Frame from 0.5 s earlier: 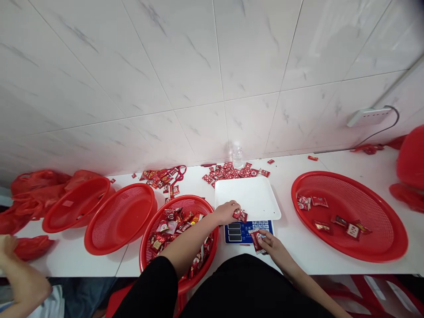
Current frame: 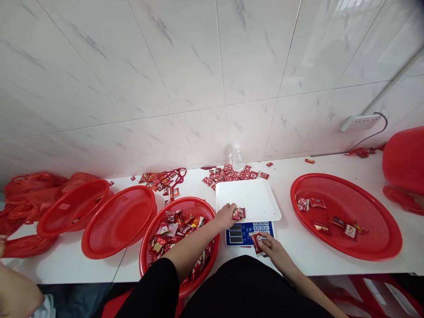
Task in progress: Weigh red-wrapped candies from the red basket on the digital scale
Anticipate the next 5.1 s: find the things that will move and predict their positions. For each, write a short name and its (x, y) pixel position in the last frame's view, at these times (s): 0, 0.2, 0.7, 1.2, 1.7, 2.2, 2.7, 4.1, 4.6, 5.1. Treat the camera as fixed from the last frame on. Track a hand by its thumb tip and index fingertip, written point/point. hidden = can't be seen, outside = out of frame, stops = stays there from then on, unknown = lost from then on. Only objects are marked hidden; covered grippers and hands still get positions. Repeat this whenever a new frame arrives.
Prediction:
bunch of small red candies: (238, 214) (233, 207) (147, 205) (132, 213) (135, 216) stops
dark red candy packet: (259, 242) (257, 244) (253, 246) (251, 246) hidden hidden hidden hidden hidden hidden
small red and white candy: hidden hidden hidden hidden hidden hidden hidden hidden (201, 212) (242, 209)
pink candy packet: hidden hidden hidden hidden hidden hidden (184, 237) hidden (191, 232) (218, 214)
left hand: (238, 221)/(237, 211) (233, 211)/(231, 205) (153, 203)/(147, 206) (148, 210)/(137, 208) (201, 229)/(197, 220) (182, 222)/(176, 214) (212, 228)/(211, 223) (199, 221)/(196, 217) (198, 216)/(199, 213) unknown
right hand: (259, 239)/(255, 234) (258, 241)/(255, 235) (252, 243)/(250, 238) (250, 244)/(249, 238) (225, 257)/(218, 236) (238, 253)/(232, 244) (239, 255)/(232, 245) (239, 254)/(233, 245) (236, 246)/(230, 239) (241, 210)/(240, 208)

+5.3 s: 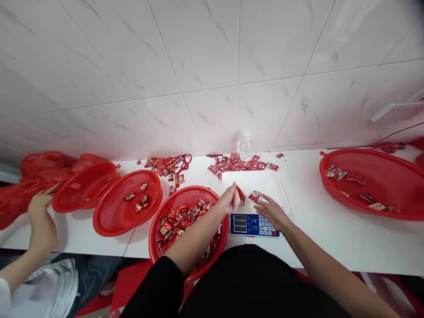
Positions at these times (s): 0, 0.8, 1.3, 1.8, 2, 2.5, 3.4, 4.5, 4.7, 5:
pink candy packet: (235, 198) (245, 207) stops
square red candy packet: hidden hidden hidden hidden hidden (198, 201) (244, 217) (262, 202) stops
left hand: (236, 183)/(239, 193) (210, 222)/(203, 210) (197, 212)/(195, 206) (198, 209)/(193, 202) (201, 208)/(197, 202) (201, 202)/(200, 201) (246, 221)/(245, 219) (211, 212)/(210, 206) (206, 204)/(205, 201) (211, 200)/(214, 200)
right hand: (258, 200)/(260, 195) (250, 216)/(248, 206) (253, 218)/(251, 210) (255, 221)/(252, 214) (253, 221)/(251, 215) (253, 221)/(251, 218) (247, 220)/(244, 216) (260, 219)/(258, 214) (262, 222)/(259, 217) (252, 218)/(249, 212)

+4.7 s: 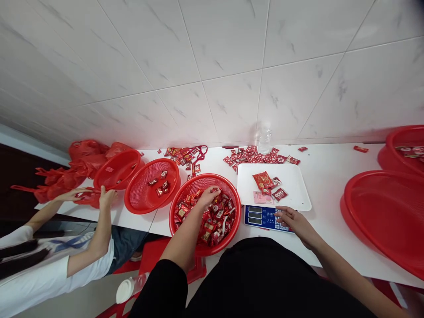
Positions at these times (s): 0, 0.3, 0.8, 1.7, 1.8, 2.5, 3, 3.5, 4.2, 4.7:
large red and gold packet: (263, 181) (263, 181) (263, 181) (263, 181) (263, 181) (265, 175) (311, 164) (342, 184) (395, 219) hidden
pink candy packet: (262, 198) (262, 198) (262, 198) (262, 198) (262, 198) (271, 185) (308, 177) (376, 227) (367, 222) (367, 222)
red and white patterned candy: hidden (227, 195) (247, 195) (243, 173) stops
small red candy: hidden (232, 186) (272, 195) (275, 194) (273, 192) (260, 180) (260, 180) (260, 180) (260, 180) hidden
left hand: (221, 191)/(220, 189) (228, 188)/(230, 188) (251, 189)/(254, 191) (231, 194)/(231, 192) (232, 194)/(232, 192) (237, 200)/(237, 198) (239, 199)/(239, 198) (240, 198)/(240, 196) (232, 209)/(232, 203) (225, 216)/(225, 211)
right hand: (279, 213)/(275, 208) (270, 208)/(265, 203) (273, 198)/(270, 200) (272, 197)/(275, 185) (263, 198)/(267, 182) (270, 181)/(267, 177) (312, 172)/(312, 171) (383, 210)/(402, 206) (257, 187)/(260, 175) (243, 181)/(243, 173)

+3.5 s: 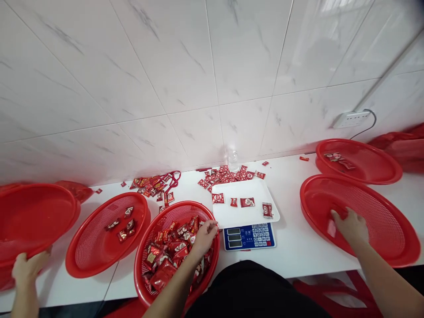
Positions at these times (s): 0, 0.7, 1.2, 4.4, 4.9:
large red and gold packet: (297, 196) (338, 219) hidden hidden hidden
pink candy packet: (332, 228) (323, 226) (323, 226) hidden hidden
left hand: (217, 227)/(218, 224) (211, 242)/(211, 234) (205, 251)/(205, 245) (199, 235)/(197, 227) (196, 234)/(194, 228)
right hand: (333, 211)/(343, 205) (234, 210)/(235, 197) (220, 206)/(219, 198) unknown

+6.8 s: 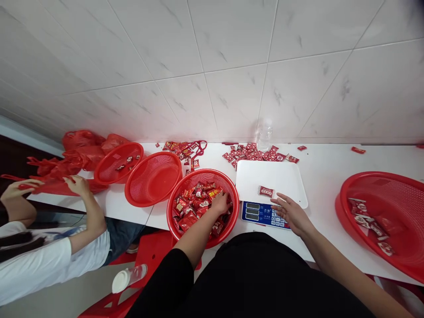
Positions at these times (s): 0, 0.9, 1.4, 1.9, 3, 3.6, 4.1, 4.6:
red candy with white label: hidden (244, 208) (252, 190) (248, 186) stops
red candy with white lettering: hidden (255, 196) (280, 194) (278, 185) stops
bunch of red and gold candies: hidden hidden hidden hidden (218, 185) (261, 181) stops
left hand: (232, 204)/(230, 196) (251, 194)/(251, 191) (250, 188)/(246, 175) (225, 203)/(215, 188) (225, 182)/(224, 180) (217, 180)/(212, 175) (217, 195)/(217, 187) (228, 198)/(225, 192)
right hand: (277, 199)/(276, 195) (261, 194)/(258, 198) (282, 197)/(281, 198) (275, 204)/(272, 200) (273, 207)/(270, 204) (280, 208)/(276, 205) stops

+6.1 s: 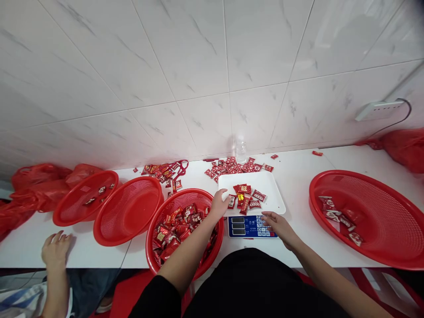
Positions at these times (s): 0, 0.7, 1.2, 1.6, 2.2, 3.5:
bunch of red and gold candies: (242, 197) (242, 197) (242, 197) (242, 197) (240, 185) (228, 216)
handful of red candies: hidden hidden (250, 196) (248, 199) (223, 213) (219, 212)
left hand: (229, 196)/(228, 190) (244, 211)/(234, 192) (255, 201)/(247, 189) (252, 193)/(249, 193) (224, 206)/(228, 208) (222, 206)/(226, 208)
right hand: (264, 216)/(261, 214) (258, 205)/(258, 191) (253, 203)/(249, 191) (251, 200)/(245, 189) (239, 195)/(237, 180) (232, 222)/(224, 212)

